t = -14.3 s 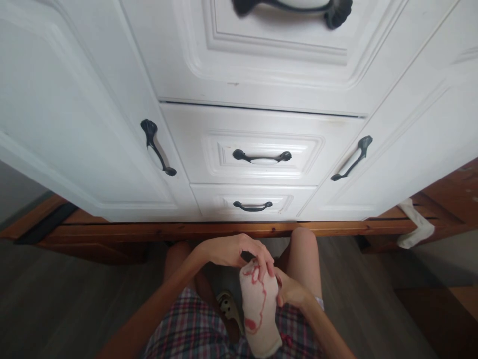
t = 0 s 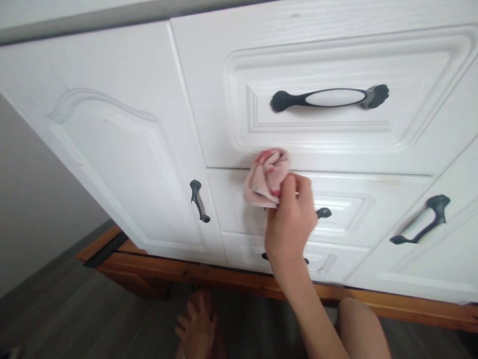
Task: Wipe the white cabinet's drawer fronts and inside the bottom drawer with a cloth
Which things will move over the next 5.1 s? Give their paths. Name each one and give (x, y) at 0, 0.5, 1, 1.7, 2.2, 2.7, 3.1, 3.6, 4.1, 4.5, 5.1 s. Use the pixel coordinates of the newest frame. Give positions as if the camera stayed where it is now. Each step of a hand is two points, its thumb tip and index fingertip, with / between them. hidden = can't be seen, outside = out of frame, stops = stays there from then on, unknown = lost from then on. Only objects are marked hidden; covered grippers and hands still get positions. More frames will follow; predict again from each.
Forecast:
pink cloth with red pattern: (267, 177) (235, 232) (347, 238) (349, 234) outside outside (373, 300) (281, 269) (259, 258) (243, 250) (233, 346)
white drawer with black handle: (308, 259) (308, 259) (308, 259) (308, 259) (289, 270) (288, 297) (288, 292) (283, 319) outside stops
right hand: (276, 194)/(267, 189) (252, 230)/(246, 221) (352, 247)/(352, 243) (356, 254)/(351, 248) outside outside/(460, 350) (400, 304)/(367, 274) (292, 270)/(282, 263) unknown

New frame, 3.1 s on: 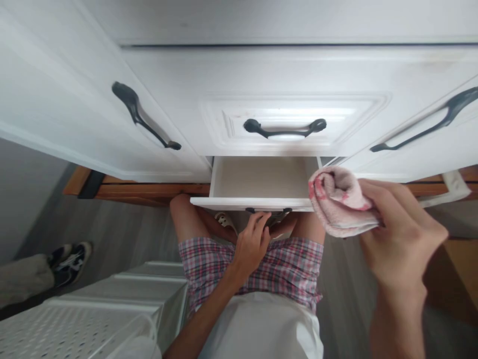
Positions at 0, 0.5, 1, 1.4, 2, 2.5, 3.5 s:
pink cloth with red pattern: (340, 201) (265, 182) (244, 175) (229, 170) (230, 227) (253, 167) (276, 166)
white drawer with black handle: (269, 200) (264, 216) (269, 237) stops
left hand: (266, 228)/(271, 215) (267, 251)/(272, 232) (233, 274)/(243, 274) (193, 202)/(184, 194) (191, 196)/(181, 195) stops
right hand: (361, 202)/(344, 184) (274, 182)/(266, 177) unknown

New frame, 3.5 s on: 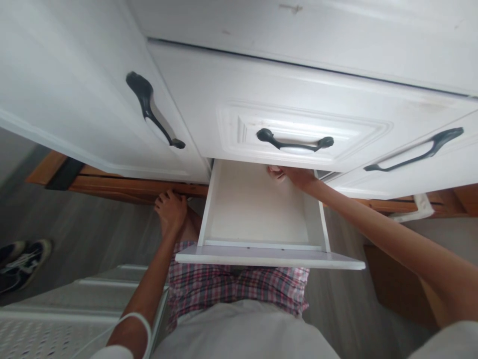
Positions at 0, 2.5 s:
pink cloth with red pattern: (276, 174) (220, 221)
right hand: (275, 170)/(272, 175) (223, 223)/(217, 221)

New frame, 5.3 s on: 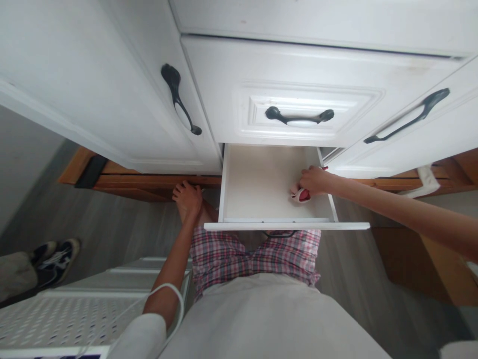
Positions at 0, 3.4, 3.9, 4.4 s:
pink cloth with red pattern: hidden (222, 166) (329, 170) (274, 147)
left hand: (195, 187)/(186, 186) (213, 200)/(211, 195) (225, 202)/(225, 197) (232, 205)/(233, 200)

